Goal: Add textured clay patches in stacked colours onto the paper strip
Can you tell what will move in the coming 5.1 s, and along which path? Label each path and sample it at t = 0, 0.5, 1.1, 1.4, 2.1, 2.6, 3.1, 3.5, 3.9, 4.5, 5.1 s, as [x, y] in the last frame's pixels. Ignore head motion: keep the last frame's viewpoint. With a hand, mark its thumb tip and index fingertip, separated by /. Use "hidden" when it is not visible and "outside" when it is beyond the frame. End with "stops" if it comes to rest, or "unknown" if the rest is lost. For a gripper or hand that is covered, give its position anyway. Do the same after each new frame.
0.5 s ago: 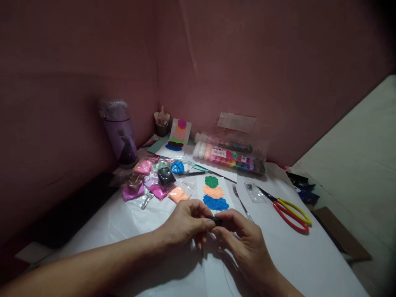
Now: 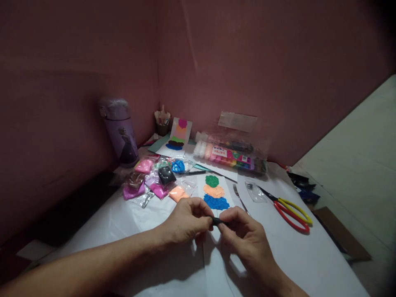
small lump of black clay: [216, 221] [218, 209] [215, 216] [215, 211] [215, 216] [218, 220] [218, 208] [216, 214] [216, 220] [209, 200] [216, 208]
left hand: [219, 222]/[212, 218] [212, 208]/[210, 207] [218, 215]/[212, 217] [211, 205]/[205, 210] [219, 215]/[214, 216] [218, 221]/[213, 218] [209, 206]/[205, 206] [216, 216]/[214, 205] [219, 222]/[218, 220] [204, 196]/[203, 199] [211, 201]/[203, 204]
right hand: [218, 223]/[221, 226] [227, 206]/[228, 213] [219, 218]/[219, 216] [224, 212]/[225, 215] [219, 219]/[220, 221] [219, 224]/[218, 217] [229, 208]/[232, 213] [222, 215]/[220, 215] [217, 223]/[217, 219] [234, 201]/[235, 204] [227, 209]/[226, 210]

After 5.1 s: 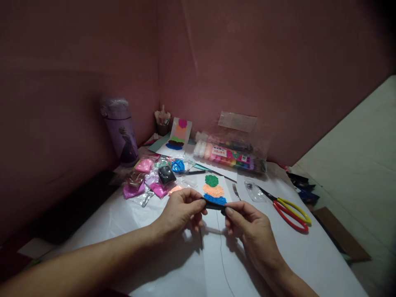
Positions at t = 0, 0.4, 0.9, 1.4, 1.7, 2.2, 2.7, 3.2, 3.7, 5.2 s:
small lump of black clay: [215, 207] [217, 220] [215, 218] [217, 208] [219, 226] [214, 219] [217, 203] [216, 217] [217, 205] [217, 208]
left hand: [210, 200]/[203, 203] [219, 218]/[217, 211] [218, 220]/[211, 218] [212, 206]/[211, 204] [220, 225]/[217, 218] [217, 218]/[211, 217] [209, 201]/[208, 200] [218, 217]/[212, 213] [207, 205]/[202, 207] [210, 205]/[209, 204]
right hand: [226, 208]/[225, 208] [220, 212]/[219, 216] [216, 221]/[216, 220] [225, 206]/[226, 207] [216, 218]/[217, 221] [216, 221]/[216, 219] [227, 204]/[227, 206] [221, 214]/[219, 216] [231, 204]/[230, 204] [227, 204]/[226, 208]

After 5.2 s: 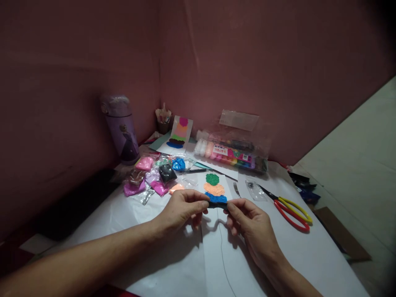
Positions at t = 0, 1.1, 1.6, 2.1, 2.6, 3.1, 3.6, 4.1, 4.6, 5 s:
small lump of black clay: [218, 205] [218, 199] [217, 215] [215, 215] [218, 204] [216, 215] [218, 204] [218, 215] [218, 208] [217, 203]
left hand: [211, 203]/[209, 202] [204, 194]/[203, 197] [218, 214]/[217, 211] [216, 216]/[213, 215] [212, 204]/[211, 198] [219, 215]/[214, 218] [210, 201]/[210, 200] [218, 214]/[215, 216] [212, 205]/[208, 208] [211, 203]/[213, 203]
right hand: [228, 202]/[226, 206] [234, 198]/[234, 201] [217, 217]/[215, 209] [218, 216]/[219, 215] [229, 203]/[227, 203] [217, 216]/[218, 215] [228, 202]/[228, 202] [217, 219]/[216, 211] [228, 206]/[228, 207] [227, 204]/[225, 202]

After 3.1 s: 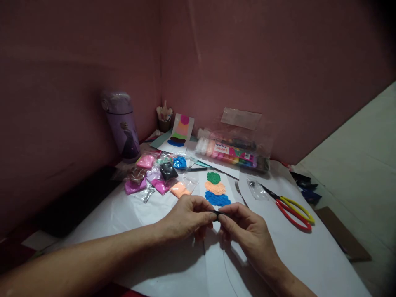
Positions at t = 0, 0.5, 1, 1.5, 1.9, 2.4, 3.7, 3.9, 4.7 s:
small lump of black clay: [218, 214] [220, 203] [219, 214] [220, 207] [219, 202] [219, 211] [222, 205] [220, 207] [220, 213]
left hand: [220, 214]/[216, 217] [212, 200]/[212, 199] [220, 213]/[216, 216] [213, 204]/[209, 207] [213, 202]/[214, 203] [219, 212]/[215, 207] [218, 207]/[217, 200] [218, 209]/[216, 208] [220, 215]/[222, 213]
right hand: [219, 215]/[220, 215] [230, 202]/[229, 202] [219, 219]/[217, 211] [230, 205]/[230, 207] [229, 204]/[227, 201] [223, 213]/[221, 210] [230, 205]/[226, 205] [228, 208]/[224, 207] [224, 211]/[221, 209]

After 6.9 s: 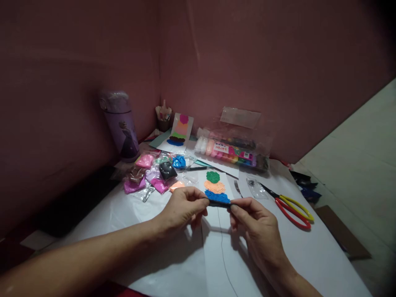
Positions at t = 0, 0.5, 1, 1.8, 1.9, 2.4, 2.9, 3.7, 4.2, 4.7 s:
small lump of black clay: [219, 205] [218, 209] [217, 212] [215, 210] [216, 211] [216, 213] [219, 200] [219, 205] [218, 205] [217, 211]
left hand: [214, 203]/[207, 206] [218, 208]/[215, 207] [220, 213]/[214, 213] [220, 213]/[214, 212] [219, 213]/[216, 215] [219, 215]/[215, 216] [211, 196]/[211, 196] [213, 199]/[208, 207] [217, 205]/[216, 200] [220, 210]/[216, 210]
right hand: [229, 206]/[230, 206] [220, 213]/[218, 204] [218, 216]/[219, 213] [218, 217]/[218, 210] [218, 216]/[219, 213] [218, 218]/[219, 217] [228, 202]/[228, 202] [228, 205]/[230, 209] [222, 209]/[222, 206] [219, 212]/[218, 214]

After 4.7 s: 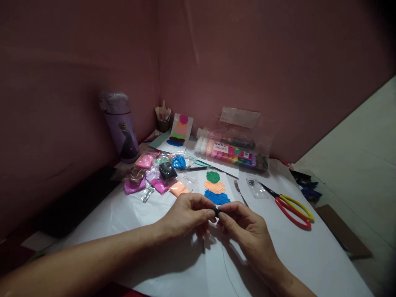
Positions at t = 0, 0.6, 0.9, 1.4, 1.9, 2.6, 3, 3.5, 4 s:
small lump of black clay: [217, 212] [216, 213] [217, 213] [219, 203] [218, 211] [215, 213] stops
left hand: [220, 211]/[217, 210] [220, 209]/[216, 210] [218, 213]/[213, 214] [214, 204]/[213, 200] [216, 208]/[215, 209] [219, 207]/[213, 208] [222, 220]/[214, 212] [221, 211]/[216, 209] [222, 216]/[214, 216]
right hand: [219, 213]/[218, 214] [220, 218]/[218, 216] [220, 216]/[221, 215] [226, 204]/[228, 204] [223, 213]/[221, 211] [219, 217]/[221, 215] [220, 219]/[225, 221] [218, 216]/[216, 214] [219, 217]/[215, 214]

